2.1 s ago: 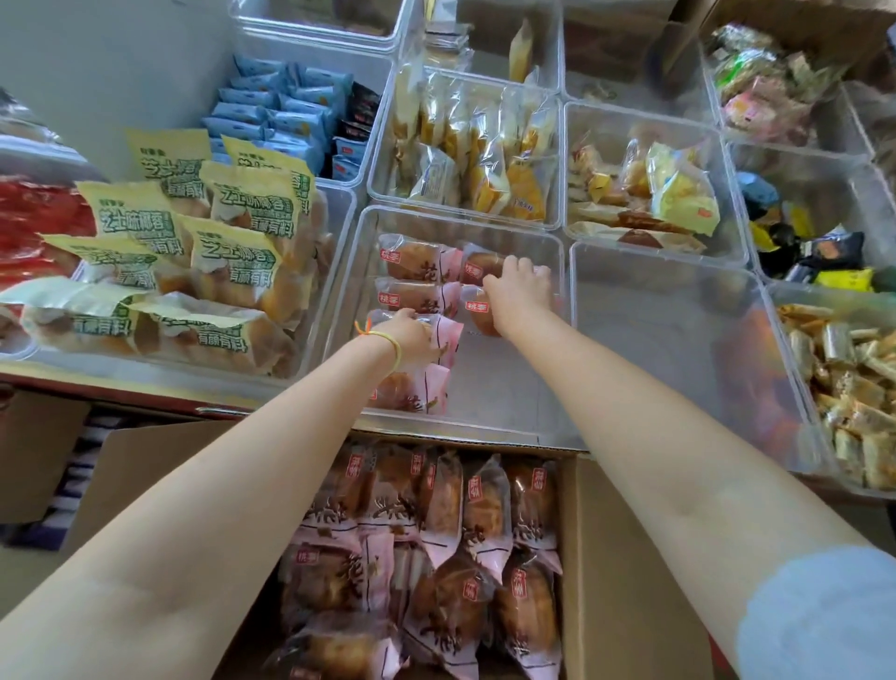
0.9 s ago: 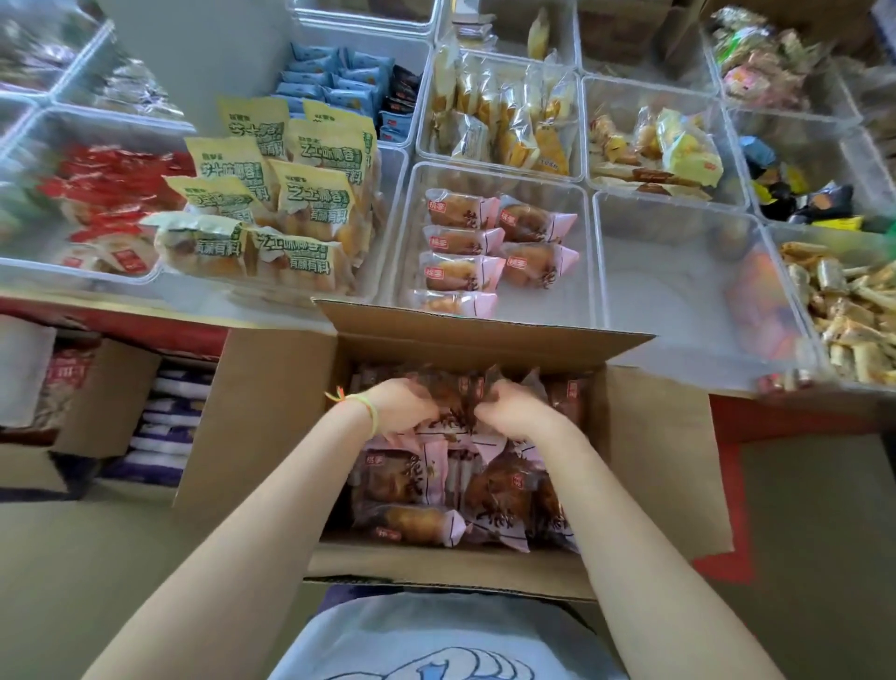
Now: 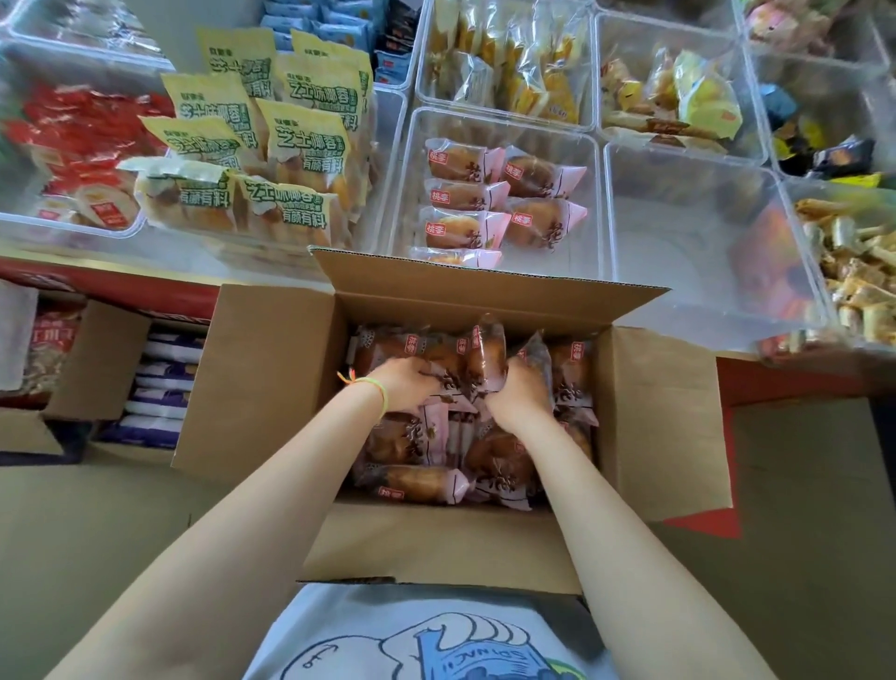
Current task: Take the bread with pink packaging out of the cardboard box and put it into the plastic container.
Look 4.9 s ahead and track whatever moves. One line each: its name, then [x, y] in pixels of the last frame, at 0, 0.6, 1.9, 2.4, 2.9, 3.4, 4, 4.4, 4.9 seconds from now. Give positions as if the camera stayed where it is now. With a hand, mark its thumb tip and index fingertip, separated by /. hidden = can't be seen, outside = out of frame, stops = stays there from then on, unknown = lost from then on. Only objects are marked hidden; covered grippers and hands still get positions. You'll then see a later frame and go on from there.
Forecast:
pink-wrapped bread: [486, 356] [545, 281] [525, 245] [526, 241] [538, 239] stops
pink-wrapped bread: [375, 351] [375, 351] [375, 351] [375, 351] [375, 351] [393, 367] [411, 398] [508, 313] [588, 160]
left hand: [443, 386]/[438, 386] [544, 264]/[537, 261] [491, 246]/[465, 240] [487, 239]/[470, 241] [486, 265]/[482, 299] [388, 354]/[395, 356] [413, 331]/[410, 326] [476, 245]/[501, 272] [600, 213]/[572, 126]
right hand: [492, 391]/[501, 372] [608, 229]/[564, 237] [533, 243]/[528, 218] [530, 244]/[535, 230] [476, 319]/[478, 349] [394, 413]/[409, 403] [436, 356]/[444, 360] [589, 272]/[591, 274] [593, 210]/[595, 160]

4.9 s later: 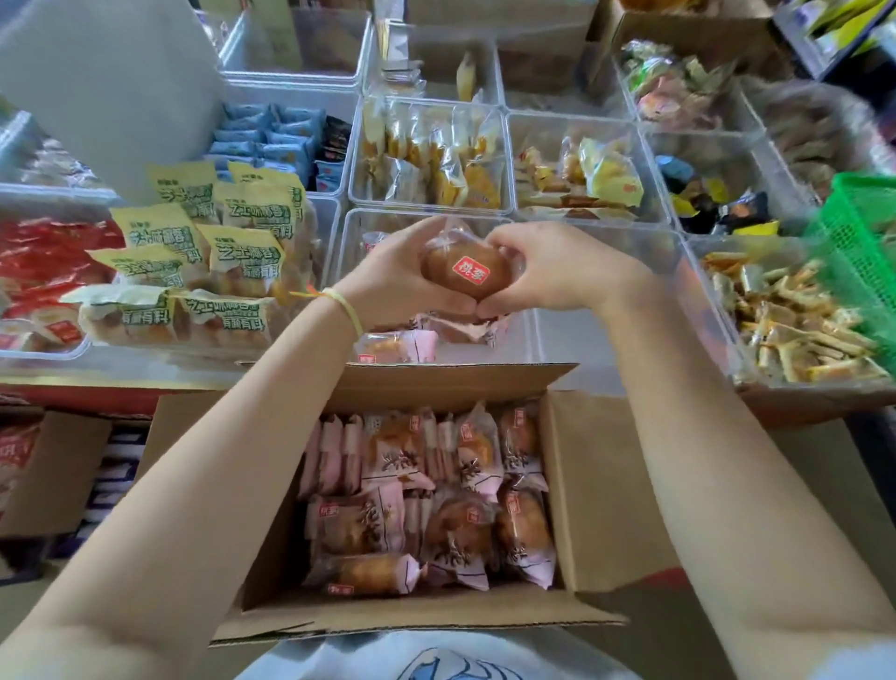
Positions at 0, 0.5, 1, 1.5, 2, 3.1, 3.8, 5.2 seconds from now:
pink-wrapped bread: [468, 266] [457, 328] [453, 356] [456, 353] stops
pink-wrapped bread: [367, 575] [367, 575] [367, 575] [367, 575] [367, 575] [395, 347] [415, 213] [391, 219]
left hand: [477, 315]/[458, 234] [403, 342]/[402, 353] [400, 339]/[391, 355] [397, 313]/[409, 326] [381, 469]/[380, 482] [364, 337]/[385, 329] [358, 293]/[342, 286] [386, 317]/[385, 346]
right hand: [477, 309]/[478, 263] [460, 335]/[462, 309] [457, 350]/[450, 328] [426, 337]/[426, 364] [376, 553]/[397, 540] [437, 272]/[440, 302] [410, 215]/[446, 220] [404, 367]/[409, 395]

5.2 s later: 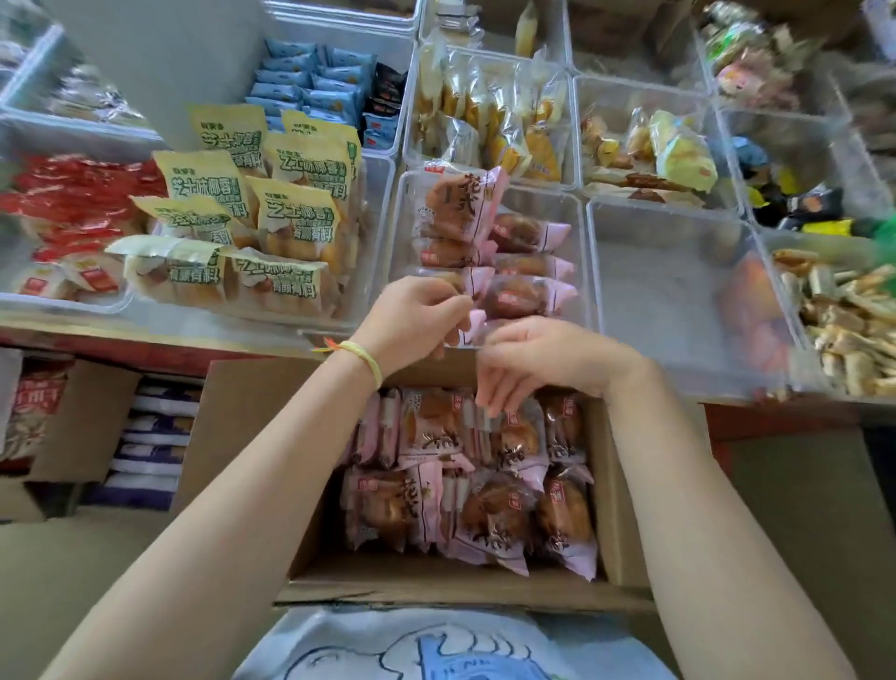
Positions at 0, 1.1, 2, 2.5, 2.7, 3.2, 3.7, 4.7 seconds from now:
pink-wrapped bread: [519, 437] [556, 440] [476, 238] [454, 230] [453, 228] [452, 217] stops
pink-wrapped bread: [434, 425] [434, 425] [434, 425] [434, 425] [434, 425] [434, 425] [436, 430] [539, 420]
left hand: [465, 301]/[461, 332] [521, 379]/[527, 384] [396, 222]/[406, 231] [404, 270]/[402, 278] [403, 269]/[403, 276] [433, 395]/[435, 422] [405, 437]/[406, 453] [528, 404]/[547, 406]
right hand: [482, 357]/[484, 387] [599, 378]/[595, 391] [516, 213]/[511, 237] [490, 236]/[478, 238] [493, 231]/[493, 226] [452, 423]/[450, 451] [458, 473]/[464, 457] [595, 376]/[595, 368]

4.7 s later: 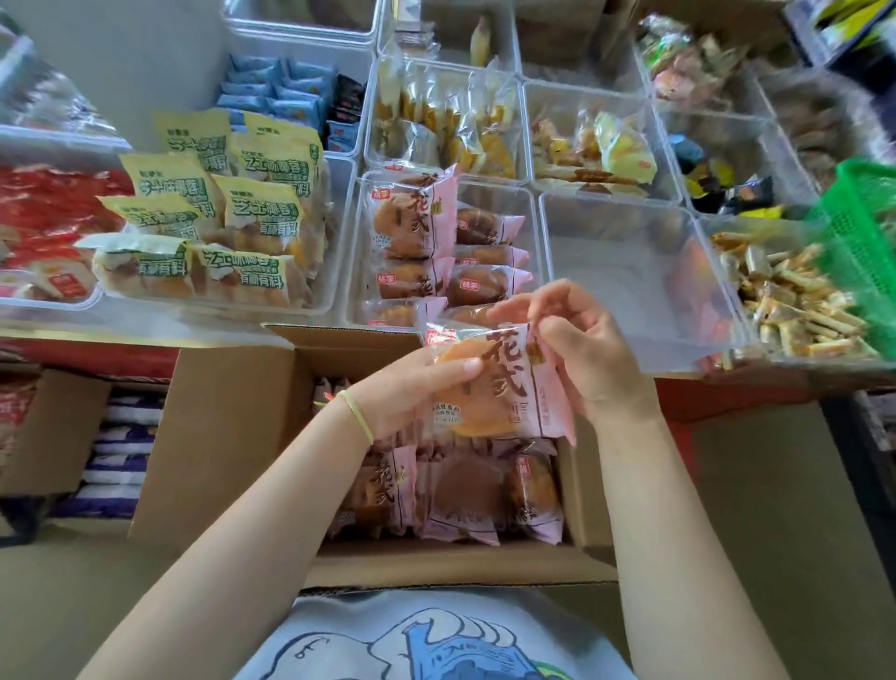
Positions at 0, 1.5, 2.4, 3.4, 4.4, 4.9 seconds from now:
pink-wrapped bread: [493, 381] [407, 263] [409, 247] stops
pink-wrapped bread: [375, 491] [375, 491] [384, 448] [415, 244] [415, 259] [413, 292]
left hand: [477, 360]/[497, 365] [384, 231]/[386, 238] [373, 406]/[375, 403] [392, 242]/[382, 229] [394, 239]/[394, 233] [395, 284]/[367, 291]
right hand: [530, 326]/[528, 316] [439, 231]/[420, 239] [391, 425]/[388, 420] [421, 230]/[431, 228] [470, 242]/[467, 244] [429, 292]/[438, 261]

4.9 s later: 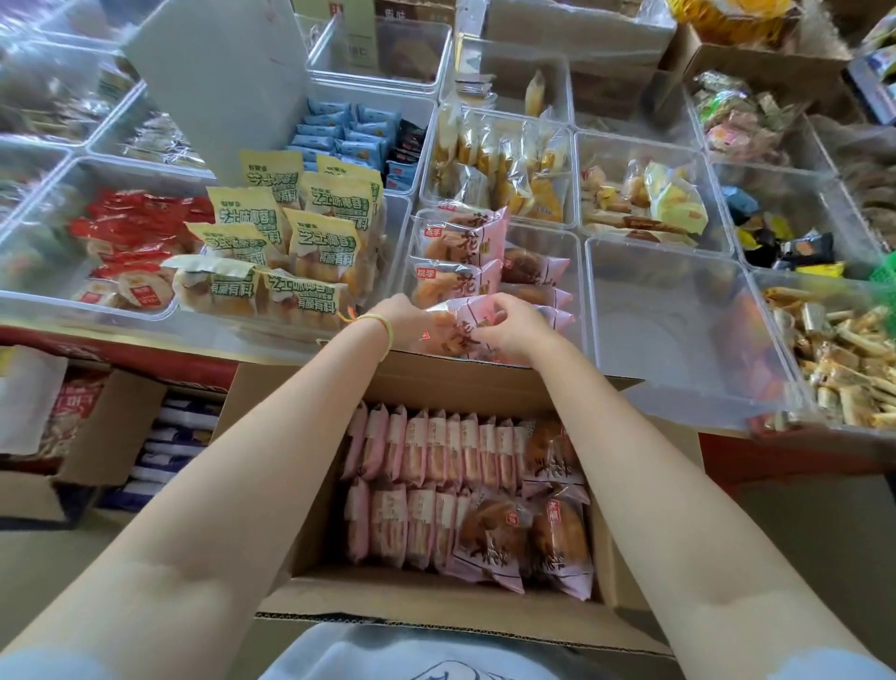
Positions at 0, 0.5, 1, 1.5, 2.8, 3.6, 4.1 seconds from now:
pink-wrapped bread: [550, 451] [550, 451] [550, 451] [553, 439] [551, 344] [541, 217] [519, 239]
left hand: [440, 320]/[412, 323] [427, 309]/[411, 293] [506, 407]/[513, 423] [518, 432]/[531, 441] [566, 343]/[547, 320] [503, 292]/[487, 227] [497, 295]/[481, 231]
right hand: [472, 329]/[483, 299] [488, 313]/[491, 320] [531, 416]/[527, 439] [540, 480]/[539, 425] [599, 347]/[598, 306] [554, 237]/[571, 175] [533, 245]/[530, 216]

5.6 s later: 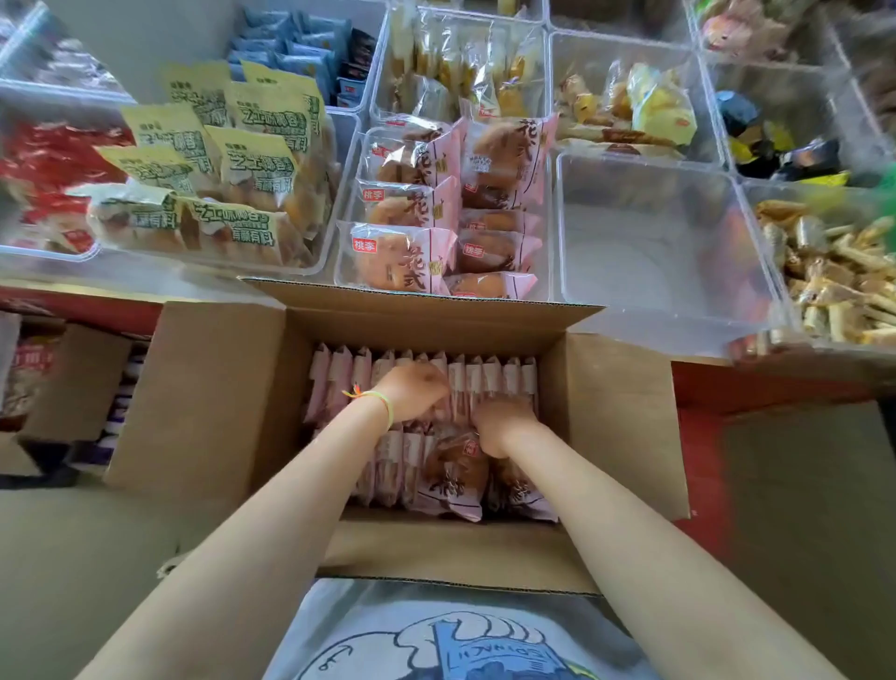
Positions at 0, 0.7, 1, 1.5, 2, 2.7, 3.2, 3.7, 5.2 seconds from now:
pink-wrapped bread: [455, 472] [476, 376] [480, 299] [482, 180] [497, 181] [488, 193] [502, 188] [505, 177] [505, 177]
pink-wrapped bread: [521, 489] [521, 489] [521, 489] [521, 489] [521, 489] [521, 489] [521, 489] [521, 489] [523, 271]
left hand: [445, 386]/[448, 398] [470, 338]/[447, 304] [495, 264]/[495, 264] [424, 117]/[447, 173] [470, 226]/[438, 177] [467, 225]/[438, 176] [453, 219]/[432, 178] [467, 270]/[459, 304] [509, 258]/[490, 218]
right hand: [491, 432]/[482, 433] [501, 314]/[502, 316] [542, 214]/[516, 234] [469, 160]/[497, 153] [499, 172]/[494, 148] [486, 182]/[484, 154] [501, 206]/[484, 182] [478, 318]/[477, 335] [507, 284]/[522, 235]

